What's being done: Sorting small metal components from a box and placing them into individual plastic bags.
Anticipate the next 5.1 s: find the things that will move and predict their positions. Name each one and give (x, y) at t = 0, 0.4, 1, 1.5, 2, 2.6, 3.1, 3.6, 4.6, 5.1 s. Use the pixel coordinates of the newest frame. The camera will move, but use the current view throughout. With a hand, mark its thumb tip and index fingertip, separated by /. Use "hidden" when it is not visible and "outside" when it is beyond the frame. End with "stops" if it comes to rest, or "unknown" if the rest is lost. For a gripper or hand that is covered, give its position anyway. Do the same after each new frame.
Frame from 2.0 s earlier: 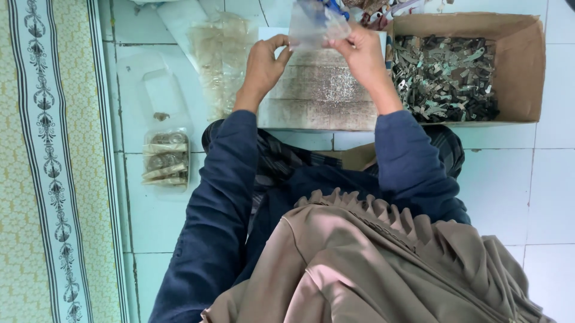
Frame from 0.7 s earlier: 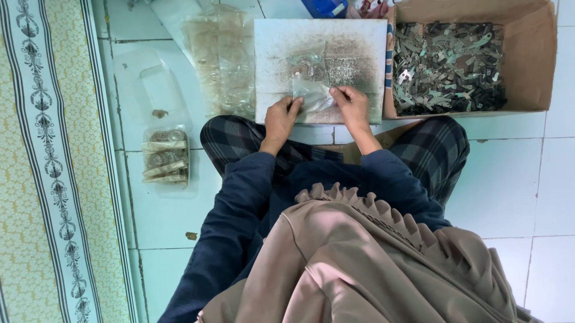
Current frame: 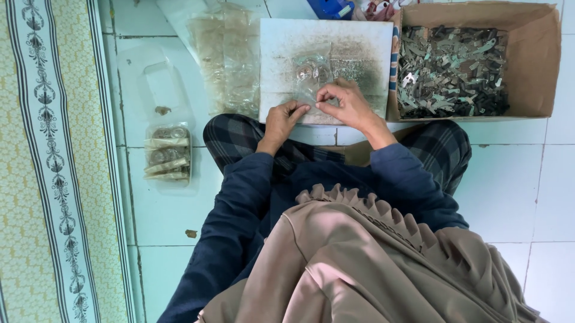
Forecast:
small clear plastic bag of metal rings: (313, 83) (316, 82) (309, 80) (311, 80) (313, 82) (313, 98) (316, 97) (310, 87) (308, 83) (309, 82)
left hand: (309, 106)/(305, 112) (307, 105)/(302, 116) (306, 114)/(309, 93) (305, 113)/(313, 97) (304, 113)/(316, 100) (321, 98)/(330, 79) (321, 112)/(331, 89) (295, 109)/(301, 97) (308, 120)/(314, 101) (300, 109)/(301, 106)
right hand: (316, 106)/(318, 102) (341, 75)/(340, 67) (319, 98)/(317, 92) (318, 116)/(318, 95) (336, 98)/(323, 88) (328, 131)/(327, 125) (328, 136)/(328, 130) (327, 110)/(327, 105) (313, 122)/(319, 105) (323, 99)/(324, 94)

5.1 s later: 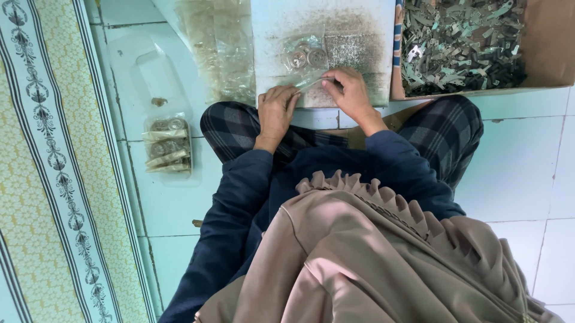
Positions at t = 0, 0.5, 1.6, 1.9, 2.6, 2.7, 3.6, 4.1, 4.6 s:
small clear plastic bag of metal rings: (305, 65) (308, 64) (308, 64) (308, 63) (308, 62) (308, 61) (307, 60) (307, 59) (303, 51)
left hand: (298, 95)/(298, 91) (294, 76)/(290, 76) (298, 90)/(297, 83) (293, 83)/(289, 84) (296, 90)/(296, 78) (298, 88)/(294, 80) (293, 80)/(306, 71) (302, 75)/(298, 73) (288, 69)/(298, 63)
right hand: (321, 82)/(322, 77) (330, 73)/(328, 63) (326, 79)/(326, 73) (329, 72)/(334, 72) (326, 81)/(326, 71) (326, 79)/(327, 71) (328, 67)/(323, 65) (324, 67)/(325, 63) (316, 56)/(327, 55)

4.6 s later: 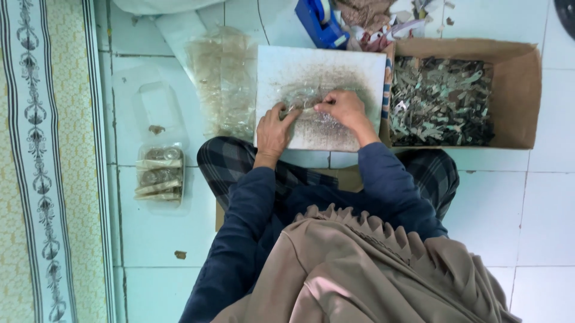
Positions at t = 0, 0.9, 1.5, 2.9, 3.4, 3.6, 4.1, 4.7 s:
small clear plastic bag of metal rings: (303, 101) (305, 101) (306, 103) (304, 105) (300, 105) (303, 102) (263, 126) (160, 174)
left hand: (288, 116)/(298, 111) (291, 114)/(298, 108) (290, 114)/(298, 109) (291, 117)/(298, 111) (287, 120)/(295, 116) (287, 119)/(291, 118) (249, 137)/(234, 127) (151, 190)/(130, 183)
right hand: (314, 106)/(324, 106) (338, 35)/(339, 35) (350, 40)/(355, 42) (315, 104)/(318, 101) (311, 101)/(323, 87) (312, 96)/(321, 91) (267, 129)/(275, 123) (179, 185)/(168, 176)

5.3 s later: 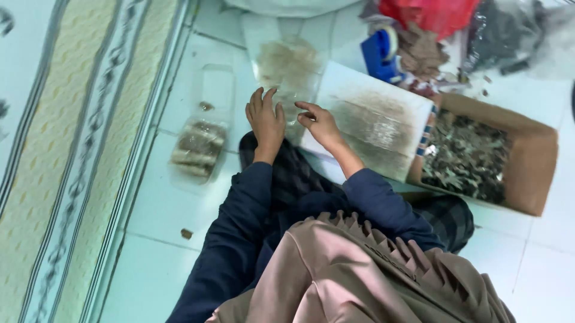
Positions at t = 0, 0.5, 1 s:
brown patterned cloth scrap: (420, 51) (420, 51) (465, 35)
left hand: (279, 105)/(275, 89) (375, 118)/(382, 102) (380, 137)/(383, 130)
right hand: (300, 116)/(298, 103) (409, 79)/(410, 68) (452, 60)/(462, 45)

